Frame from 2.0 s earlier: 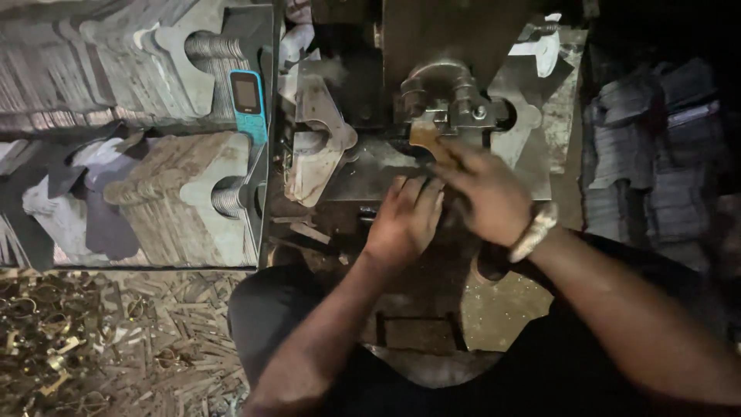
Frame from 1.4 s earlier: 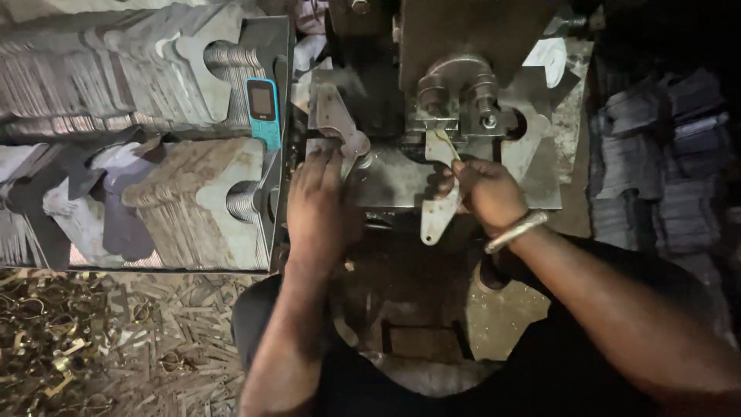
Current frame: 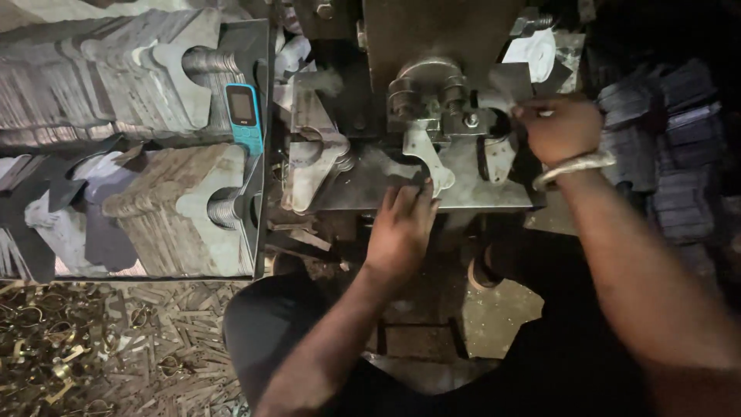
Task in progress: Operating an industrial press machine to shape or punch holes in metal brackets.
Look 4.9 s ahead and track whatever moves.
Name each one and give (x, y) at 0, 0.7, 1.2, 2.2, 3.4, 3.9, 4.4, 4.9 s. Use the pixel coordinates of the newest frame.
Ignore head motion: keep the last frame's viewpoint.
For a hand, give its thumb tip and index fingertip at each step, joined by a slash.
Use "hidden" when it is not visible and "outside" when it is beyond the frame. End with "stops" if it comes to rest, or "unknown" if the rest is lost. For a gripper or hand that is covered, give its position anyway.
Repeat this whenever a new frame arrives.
flat notched metal bracket: (433, 169) (429, 161) (429, 187) (485, 178) (517, 124) stops
flat notched metal bracket: (326, 146) (326, 146) (326, 143) (432, 174) (420, 176) (426, 189) (423, 185) (522, 179)
flat notched metal bracket: hidden hidden hidden (331, 142) (331, 142) (327, 145) (343, 145) (441, 171)
left hand: (434, 205)/(428, 179) (434, 212)/(427, 188) (327, 187)/(315, 151) (426, 227)/(433, 201) (427, 226)/(417, 186) (331, 180)/(319, 155) (346, 198)/(347, 174) (442, 213)/(436, 189)
right hand: (517, 111)/(529, 111) (444, 202)/(428, 175) (438, 165)/(430, 173) (501, 170)/(509, 168) (443, 204)/(432, 183) (437, 165)/(430, 171) (432, 155)/(425, 167) (539, 155)/(543, 149)

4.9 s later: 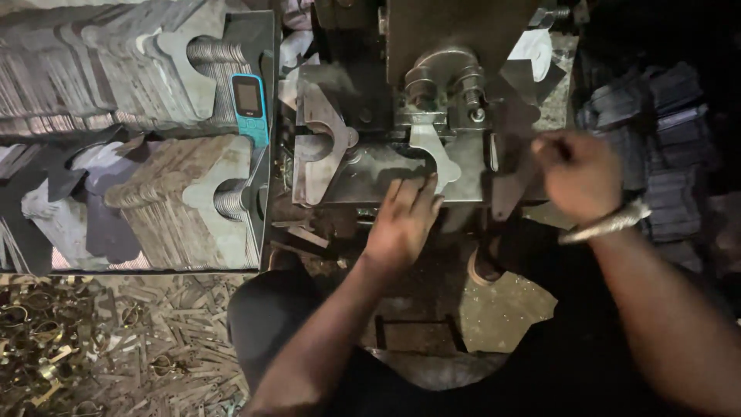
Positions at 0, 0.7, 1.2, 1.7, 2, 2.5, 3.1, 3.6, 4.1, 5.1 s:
flat notched metal bracket: (519, 171) (515, 141) (513, 116) (513, 116) (513, 116) (513, 116) hidden hidden hidden hidden
flat notched metal bracket: (439, 164) (437, 166) (427, 186) (417, 182) (416, 180) (469, 178) (513, 118) stops
flat notched metal bracket: (336, 139) (336, 139) (336, 139) (322, 139) (312, 129) (432, 167) (438, 164) (428, 155) (426, 181) (485, 156)
flat notched metal bracket: hidden hidden hidden hidden hidden (333, 144) (333, 144) (333, 144) (323, 136) (435, 169)
left hand: (440, 207)/(434, 183) (434, 206)/(429, 181) (391, 215)/(381, 184) (333, 184)/(323, 157) (321, 170)/(317, 146) (427, 214)/(428, 187) (441, 205)/(434, 179) (436, 203)/(430, 184) (327, 174)/(314, 156) (432, 211)/(429, 188)
right hand: (535, 147)/(538, 142) (485, 142)/(481, 128) (439, 214)/(427, 196) (432, 153)/(425, 164) (436, 152)/(427, 165) (490, 168)/(492, 163) (533, 107)/(538, 102) (444, 197)/(427, 167) (438, 166)/(426, 175) (497, 168)/(499, 165)

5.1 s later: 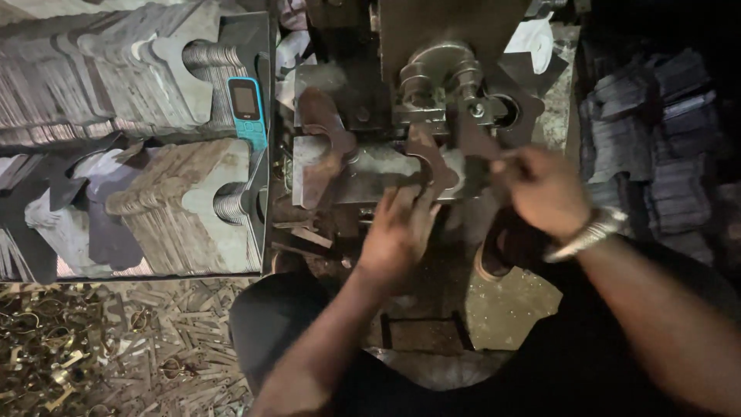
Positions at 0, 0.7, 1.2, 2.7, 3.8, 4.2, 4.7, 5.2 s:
flat notched metal bracket: (489, 156) (522, 129) (522, 129) hidden hidden hidden hidden hidden
flat notched metal bracket: (438, 169) (442, 167) (430, 159) (514, 159) (522, 111) stops
flat notched metal bracket: (333, 142) (333, 142) (333, 142) (441, 159) (428, 156) (430, 177) (426, 174) (459, 184)
flat notched metal bracket: hidden hidden hidden (333, 142) (333, 142) (329, 135) (332, 135) (426, 173)
left hand: (435, 211)/(432, 188) (440, 206)/(439, 178) (441, 213)/(435, 191) (436, 210)/(442, 184) (434, 207)/(430, 190) (338, 171)/(322, 150) (337, 169)/(327, 150) (408, 222)/(418, 193)
right hand: (501, 168)/(502, 165) (537, 106)/(545, 94) (445, 201)/(434, 177) (520, 151)/(518, 148) (439, 194)/(427, 167) (440, 158)/(429, 169) (439, 152)/(427, 160) (468, 164)/(462, 165)

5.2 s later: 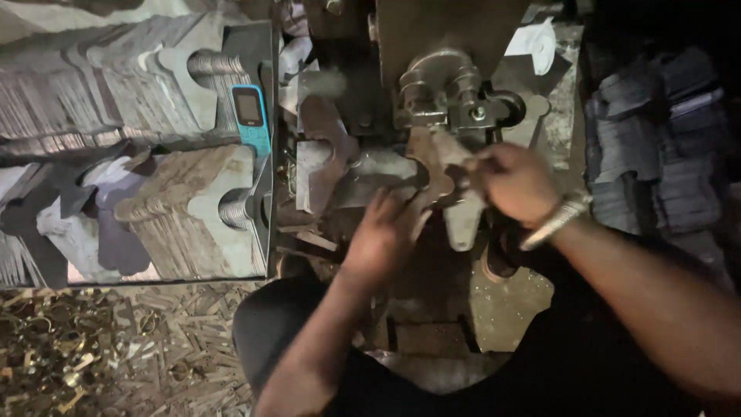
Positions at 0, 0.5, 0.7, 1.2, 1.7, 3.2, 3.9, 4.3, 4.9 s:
flat notched metal bracket: (465, 188) (531, 133) (528, 126) (528, 126) (528, 126) hidden hidden hidden hidden
flat notched metal bracket: (433, 176) (445, 169) (444, 168) (438, 157) (435, 186) (519, 135) (537, 121) stops
flat notched metal bracket: (337, 151) (337, 151) (337, 151) (337, 151) (339, 144) (442, 167) (440, 180) (440, 183) (436, 178)
left hand: (414, 225)/(424, 197) (445, 210)/(451, 179) (445, 208)/(447, 177) (438, 210)/(438, 191) (344, 181)/(329, 162) (440, 207)/(441, 179) (426, 225)/(421, 193) (353, 185)/(348, 167) (347, 175)/(344, 152)
right hand: (475, 168)/(468, 168) (532, 102)/(544, 99) (551, 92)/(553, 85) (449, 200)/(432, 170) (446, 158)/(434, 168) (529, 102)/(539, 96) (454, 209)/(442, 189) (451, 157)/(439, 169) (446, 152)/(433, 164)

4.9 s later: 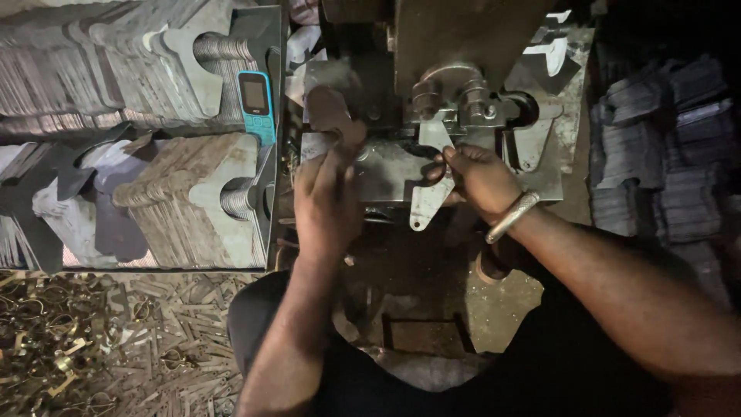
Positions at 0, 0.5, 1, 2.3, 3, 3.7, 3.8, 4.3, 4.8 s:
flat notched metal bracket: (438, 175) (531, 157) (531, 133) (547, 121) (547, 121) hidden hidden hidden hidden
flat notched metal bracket: (345, 130) (457, 175) (454, 163) (434, 181) (508, 177) (543, 130) stops
flat notched metal bracket: hidden (349, 143) (349, 143) (339, 141) (451, 168) (452, 166) (452, 167) (442, 183) (438, 180)
left hand: (348, 171)/(345, 147) (455, 219)/(453, 193) (447, 207)/(447, 180) (346, 170)/(336, 155) (445, 210)/(452, 181) (448, 207)/(451, 179) (449, 207)/(452, 181) (409, 223)/(408, 188) (349, 173)/(339, 156)
right hand: (448, 149)/(435, 161) (549, 142)/(545, 143) (546, 96)/(552, 90) (447, 148)/(437, 165) (519, 176)/(519, 166) (544, 106)/(546, 96) (515, 139)/(512, 123) (454, 217)/(448, 200) (451, 151)/(440, 165)

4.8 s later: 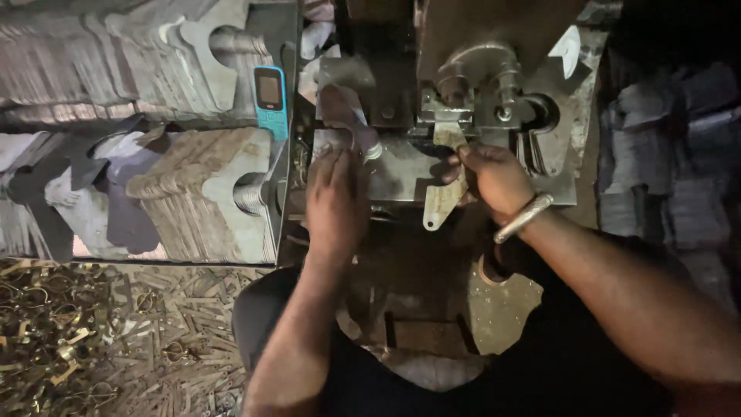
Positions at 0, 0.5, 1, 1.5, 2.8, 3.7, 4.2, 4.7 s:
flat notched metal bracket: (449, 177) (454, 177) (570, 146) (556, 128) (556, 128) hidden hidden hidden
flat notched metal bracket: (353, 133) (367, 130) (463, 161) (464, 165) (448, 175) (563, 150) (558, 131) (563, 125)
flat notched metal bracket: hidden hidden (360, 134) (360, 134) (353, 129) (452, 175) (465, 162) (458, 157)
left hand: (359, 167)/(350, 149) (370, 177)/(370, 154) (459, 200)/(459, 174) (461, 203)/(464, 175) (358, 168)/(347, 150) (437, 215)/(437, 198) (462, 201)/(460, 179) (459, 202)/(457, 180)
right hand: (463, 148)/(451, 162) (466, 149)/(454, 161) (585, 127)/(579, 125) (574, 96)/(574, 85) (461, 146)/(449, 156) (579, 129)/(571, 138) (576, 98)/(582, 94) (490, 166)/(484, 148)

